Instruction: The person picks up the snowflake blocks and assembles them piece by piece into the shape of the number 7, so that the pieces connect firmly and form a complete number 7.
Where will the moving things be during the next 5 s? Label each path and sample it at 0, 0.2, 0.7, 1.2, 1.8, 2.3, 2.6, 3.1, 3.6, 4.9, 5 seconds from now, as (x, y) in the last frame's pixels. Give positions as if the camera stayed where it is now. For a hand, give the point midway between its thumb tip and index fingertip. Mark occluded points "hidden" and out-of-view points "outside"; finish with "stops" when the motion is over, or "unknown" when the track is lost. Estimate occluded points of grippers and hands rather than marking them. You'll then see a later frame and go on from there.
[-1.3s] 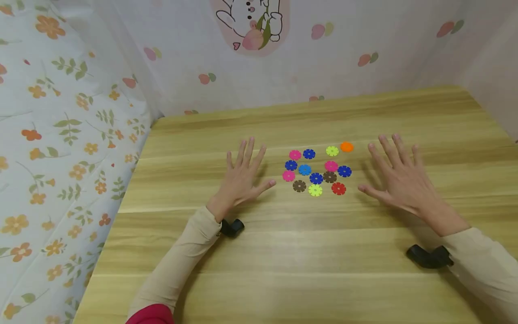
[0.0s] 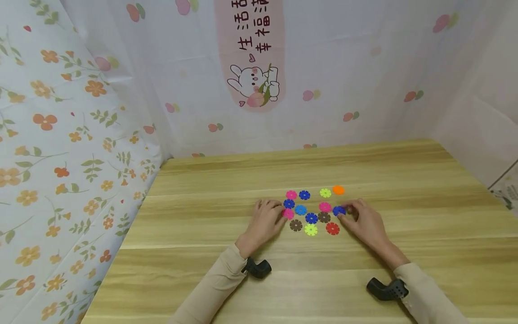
pink snowflake block: (289, 214) (289, 214) (292, 212) (296, 210) (297, 208) (297, 208) (299, 210) (299, 216) (295, 219) (288, 212) (289, 213)
dark blue snowflake block: (339, 212) (341, 213) (347, 203) (327, 206) (310, 204) (309, 205) (308, 206) (308, 211) (302, 212) (298, 207) (298, 208)
left hand: (289, 214) (288, 215) (292, 213) (296, 209) (295, 211) (296, 210) (297, 211) (300, 215) (301, 211) (295, 203) (297, 203)
right hand: (345, 212) (348, 213) (353, 207) (333, 209) (315, 209) (314, 209) (313, 209) (313, 214) (307, 216) (315, 231) (316, 232)

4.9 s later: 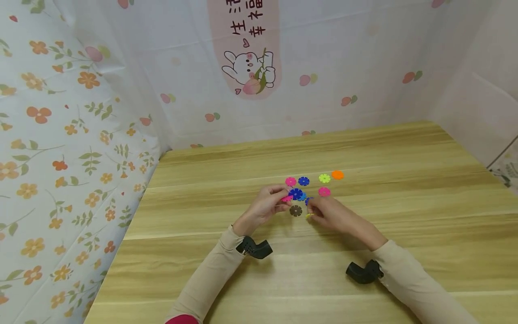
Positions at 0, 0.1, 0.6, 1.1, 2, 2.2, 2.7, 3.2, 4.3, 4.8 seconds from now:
pink snowflake block: (287, 199) (287, 200) (287, 201) (292, 203) (294, 207) (294, 206) (294, 207) (291, 208) (283, 213) (283, 212)
dark blue snowflake block: (296, 193) (296, 195) (295, 196) (300, 197) (301, 201) (300, 200) (299, 199) (297, 202) (290, 204) (288, 203)
neon yellow snowflake block: (309, 215) (309, 215) (312, 196) (314, 195) (311, 200) (310, 199) (308, 197) (308, 200) (299, 200) (298, 200)
left hand: (294, 190) (295, 190) (297, 191) (302, 195) (302, 193) (300, 193) (301, 193) (304, 196) (302, 199) (297, 198)
right hand: (314, 217) (315, 217) (320, 199) (319, 198) (317, 201) (316, 201) (314, 199) (314, 201) (302, 209) (298, 214)

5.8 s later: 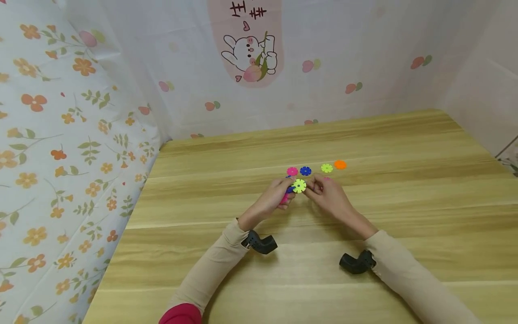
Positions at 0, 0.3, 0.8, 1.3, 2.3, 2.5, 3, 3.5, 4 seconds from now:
pink snowflake block: (285, 199) (285, 199) (284, 198) (285, 200) (282, 209) stops
dark blue snowflake block: (290, 190) (291, 190) (289, 189) (290, 190) (289, 200) hidden hidden hidden (288, 201)
right hand: (310, 191) (314, 182) (313, 180) (310, 183) (307, 187) (307, 185) (325, 182) (332, 182) (335, 183)

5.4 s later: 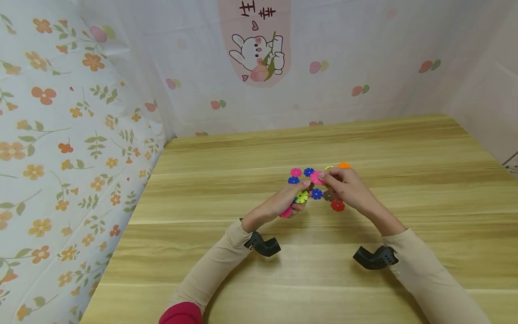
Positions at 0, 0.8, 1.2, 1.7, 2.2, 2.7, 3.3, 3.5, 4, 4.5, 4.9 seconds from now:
brown snowflake block: (310, 186) (309, 189) (308, 189) (307, 191) (302, 186) (300, 189) (300, 188) (297, 185) (298, 181) (300, 184) (302, 187)
pink snowflake block: (316, 178) (314, 180) (314, 181) (314, 183) (310, 178) (309, 183) (309, 182) (306, 178) (303, 172) stops
red snowflake block: (338, 205) (338, 205) (338, 205) (338, 205) (338, 205) (343, 203) (342, 192) (333, 188) (324, 176) (318, 175) (315, 178)
left hand: (312, 191) (310, 191) (311, 191) (314, 188) (308, 184) (311, 186) (308, 184) (305, 179) (307, 175) (304, 177) (303, 178)
right hand: (327, 182) (319, 183) (321, 185) (326, 185) (344, 206) (348, 208) (344, 197) (335, 192) (326, 183) (320, 184) (318, 186)

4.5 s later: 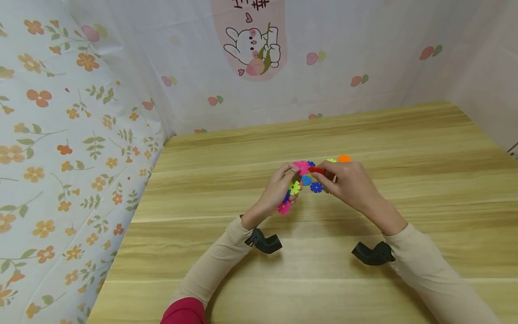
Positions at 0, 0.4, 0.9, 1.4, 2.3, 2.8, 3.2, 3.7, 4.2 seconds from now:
pink snowflake block: (284, 207) (285, 209) (287, 215) (280, 209) (281, 214) stops
neon yellow snowflake block: (295, 187) (295, 189) (298, 194) (291, 190) (295, 197) (296, 199) (295, 198) stops
pink snowflake block: (302, 167) (301, 169) (309, 174) (300, 170) (305, 180) (304, 182) (304, 180) (303, 179) (302, 177)
red snowflake block: (316, 169) (313, 172) (316, 180) (315, 172) (313, 184) (310, 187) (310, 183) (313, 182) (313, 179)
left hand: (302, 171) (301, 172) (308, 178) (300, 173) (303, 183) (302, 185) (303, 183) (304, 180) (304, 178)
right hand: (318, 178) (317, 180) (312, 182) (315, 179) (317, 191) (314, 193) (310, 186) (314, 188) (315, 185)

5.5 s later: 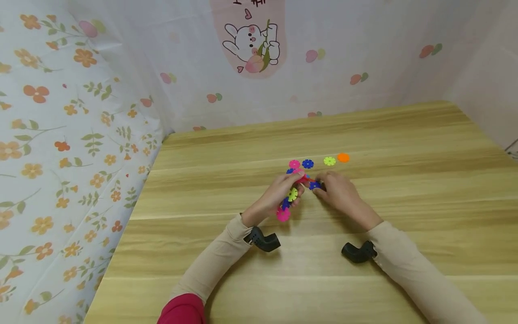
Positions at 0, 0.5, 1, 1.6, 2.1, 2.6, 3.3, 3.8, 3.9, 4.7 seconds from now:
pink snowflake block: (283, 214) (287, 213) (289, 212) (291, 211) (291, 211) (290, 212) (290, 211) (301, 212) (299, 213) (294, 218)
dark blue snowflake block: (287, 203) (288, 201) (289, 201) (289, 200) (290, 201) (289, 201) (290, 200) (298, 202) (297, 203) (292, 208)
brown snowflake block: hidden hidden hidden hidden hidden hidden hidden (295, 179) (295, 181) (286, 186)
pink snowflake block: (299, 175) (294, 172) (290, 169) (288, 168) (289, 169) (289, 169) (294, 168) (294, 167) (295, 170) (283, 174)
red snowflake block: (304, 179) (302, 175) (300, 172) (301, 170) (300, 172) (301, 173) (302, 169) (304, 168) (303, 167) hidden
dark blue snowflake block: (315, 185) (311, 191) (316, 172) (314, 169) (310, 171) (310, 172) (312, 168) (313, 166) (312, 167) (304, 169)
left hand: (309, 180) (306, 174) (302, 170) (304, 168) (304, 169) (303, 171) (306, 171) (306, 165) (306, 166) (305, 173)
right hand: (319, 187) (318, 188) (322, 177) (321, 173) (318, 175) (319, 176) (319, 170) (322, 168) (321, 170) (316, 173)

